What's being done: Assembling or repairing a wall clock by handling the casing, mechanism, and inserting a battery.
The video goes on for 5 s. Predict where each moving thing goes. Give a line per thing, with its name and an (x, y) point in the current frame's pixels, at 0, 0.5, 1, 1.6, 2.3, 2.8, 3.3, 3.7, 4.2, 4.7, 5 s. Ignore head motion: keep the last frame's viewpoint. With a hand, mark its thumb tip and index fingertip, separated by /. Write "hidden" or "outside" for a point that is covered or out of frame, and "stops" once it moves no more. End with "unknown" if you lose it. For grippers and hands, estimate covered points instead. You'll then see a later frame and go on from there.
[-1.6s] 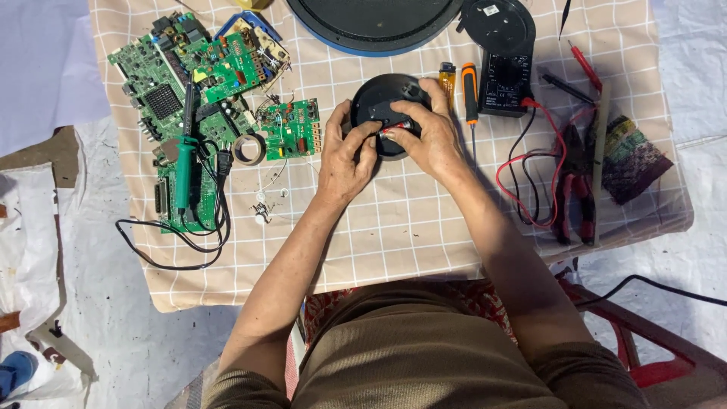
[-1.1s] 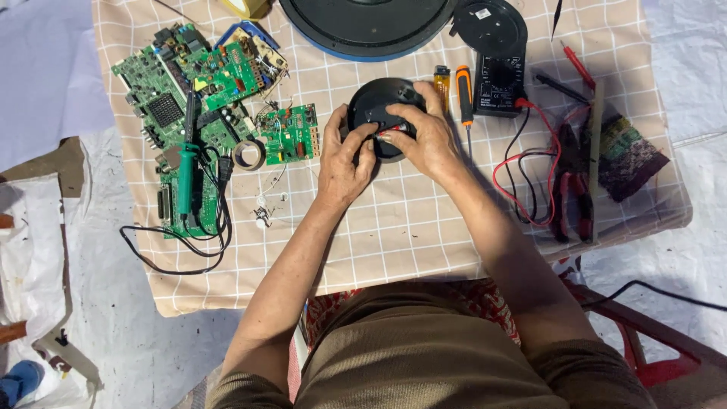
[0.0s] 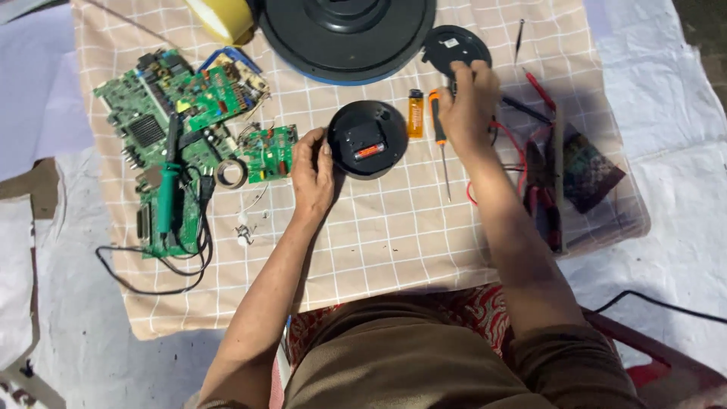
round black back cover with white sticker: (457, 51) (442, 48) (388, 132) (413, 129) (417, 129) (443, 109) (440, 96) stops
left hand: (324, 146)/(320, 131) (320, 147)/(320, 131) (322, 148)/(323, 136) (325, 148)/(322, 135) (341, 151)/(324, 134) (337, 151)/(326, 135) (338, 151)/(327, 135) (334, 143)/(325, 128) (331, 127)/(327, 112) (333, 131)/(326, 112) (336, 135)/(329, 112)
right hand: (443, 88)/(453, 64) (457, 86)/(457, 78) (413, 165)/(404, 151) (440, 139)/(442, 131) (450, 137)/(452, 130) (463, 125)/(475, 111) (402, 150)/(407, 136) (398, 118)/(401, 117) (405, 128)/(401, 106) (399, 128)/(397, 112) (369, 145)/(372, 124)

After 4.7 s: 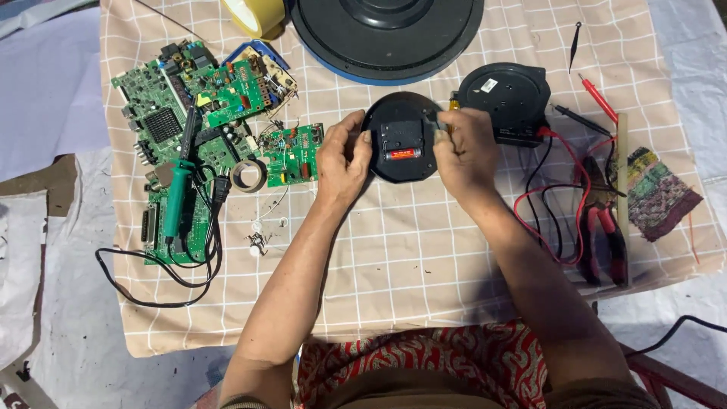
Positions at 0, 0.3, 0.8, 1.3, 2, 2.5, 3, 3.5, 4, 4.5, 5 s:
orange and black screwdriver: (454, 103) (454, 103) (454, 103) (454, 103) (454, 103) (454, 103) (472, 180) (474, 130) (527, 73) (536, 120) (525, 120)
left hand: (366, 132)/(361, 111) (369, 137)/(363, 112) (381, 152)/(361, 107) (381, 149)/(366, 106) (366, 133)/(360, 112) (368, 134)/(363, 112) (369, 131)/(363, 112) (368, 132)/(360, 110) (369, 133)/(363, 111) stops
right hand: (442, 132)/(442, 114) (407, 150)/(413, 126) (403, 154)/(410, 128) (404, 156)/(410, 131) (540, 95)/(534, 96) (501, 130)/(512, 139) (465, 161)/(461, 149) (478, 149)/(484, 133) (518, 141)/(532, 93) (558, 100)/(500, 109) (533, 101)/(499, 113)

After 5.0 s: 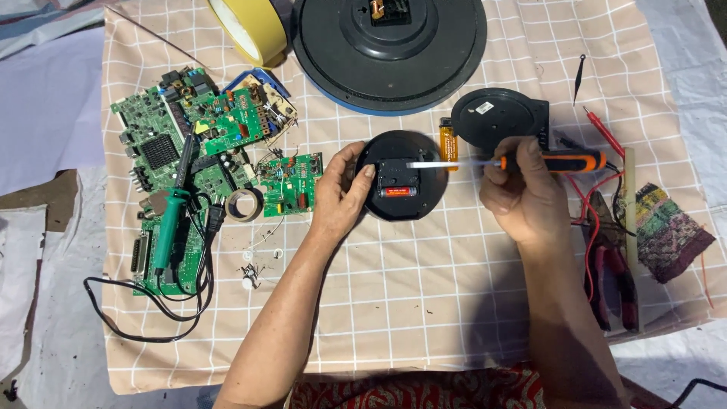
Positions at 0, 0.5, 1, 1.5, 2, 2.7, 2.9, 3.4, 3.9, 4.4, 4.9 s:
orange and black screwdriver: (528, 162) (523, 176) (506, 174) (506, 189) (492, 193) (490, 192) (487, 192) (499, 184) (489, 187) (522, 181) (536, 183)
left hand: (372, 168)/(362, 144) (362, 160)/(362, 142) (358, 162)/(364, 145) (358, 163)/(364, 146) (358, 164)/(364, 146) (359, 164)/(362, 145) (362, 166)/(363, 144) (382, 185)/(365, 143) stops
right hand: (537, 142)/(501, 151) (546, 158)/(510, 156) (496, 169)/(492, 163) (497, 175)/(501, 182) (479, 180)/(487, 182) (478, 179)/(488, 183) (474, 180)/(485, 183) (486, 172)/(493, 178) (473, 180)/(486, 179) (514, 162)/(520, 170) (527, 163)/(535, 177)

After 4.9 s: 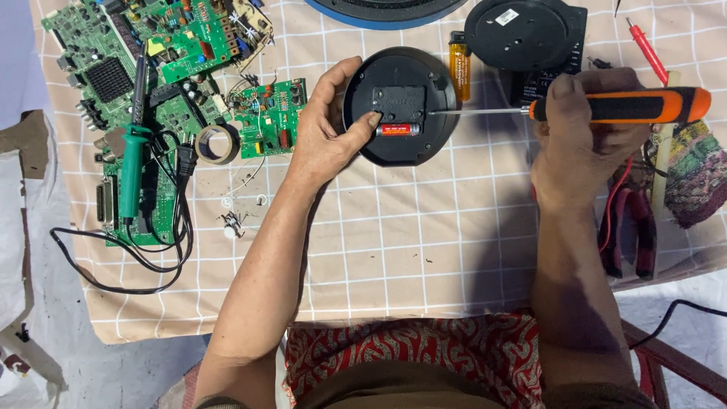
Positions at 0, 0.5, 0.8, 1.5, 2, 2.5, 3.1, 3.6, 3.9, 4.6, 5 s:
orange and black screwdriver: (571, 109) (540, 123) (537, 126) (542, 124) (508, 129) (497, 127) (442, 52) (420, 6) (420, 13) (419, 27) (417, 23)
right hand: (563, 82)/(570, 102) (526, 99)/(540, 110) (520, 102)/(535, 114) (526, 102)/(538, 112) (486, 113)/(501, 105) (463, 124)/(491, 102) (421, 54)/(440, 34) outside/(456, 5) outside/(482, 23) outside/(507, 11) outside/(500, 25)

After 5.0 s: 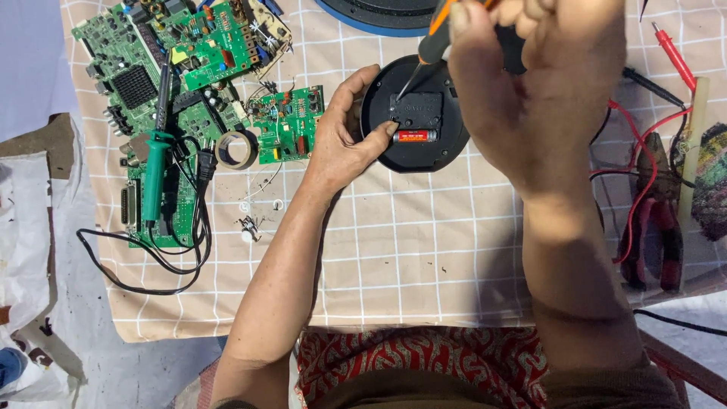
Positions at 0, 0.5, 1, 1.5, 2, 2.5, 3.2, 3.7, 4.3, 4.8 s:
orange and black screwdriver: (440, 36) (441, 40) (442, 37) (431, 44) (436, 47) (422, 57) (429, 45) (424, 63) (418, 60) (424, 57)
right hand: outside/(525, 39) outside/(520, 4) outside/(518, 42) outside/(509, 62) (455, 29)/(505, 8) (440, 26)/(476, 12) (480, 4)/(522, 50) (441, 12)/(496, 30) (459, 22)/(483, 28) (464, 8)/(498, 38)

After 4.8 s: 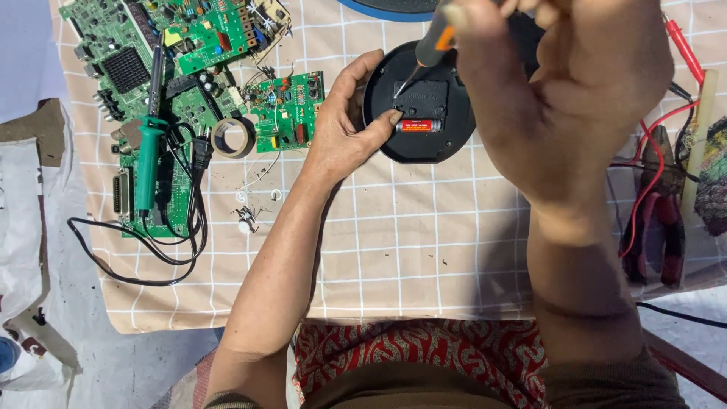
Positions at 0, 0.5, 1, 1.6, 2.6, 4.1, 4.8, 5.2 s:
right hand: outside/(520, 16) outside/(508, 12) outside/(568, 51) outside/(508, 12) outside/(515, 2) outside/(543, 33) outside/(543, 24) outside/(520, 26)

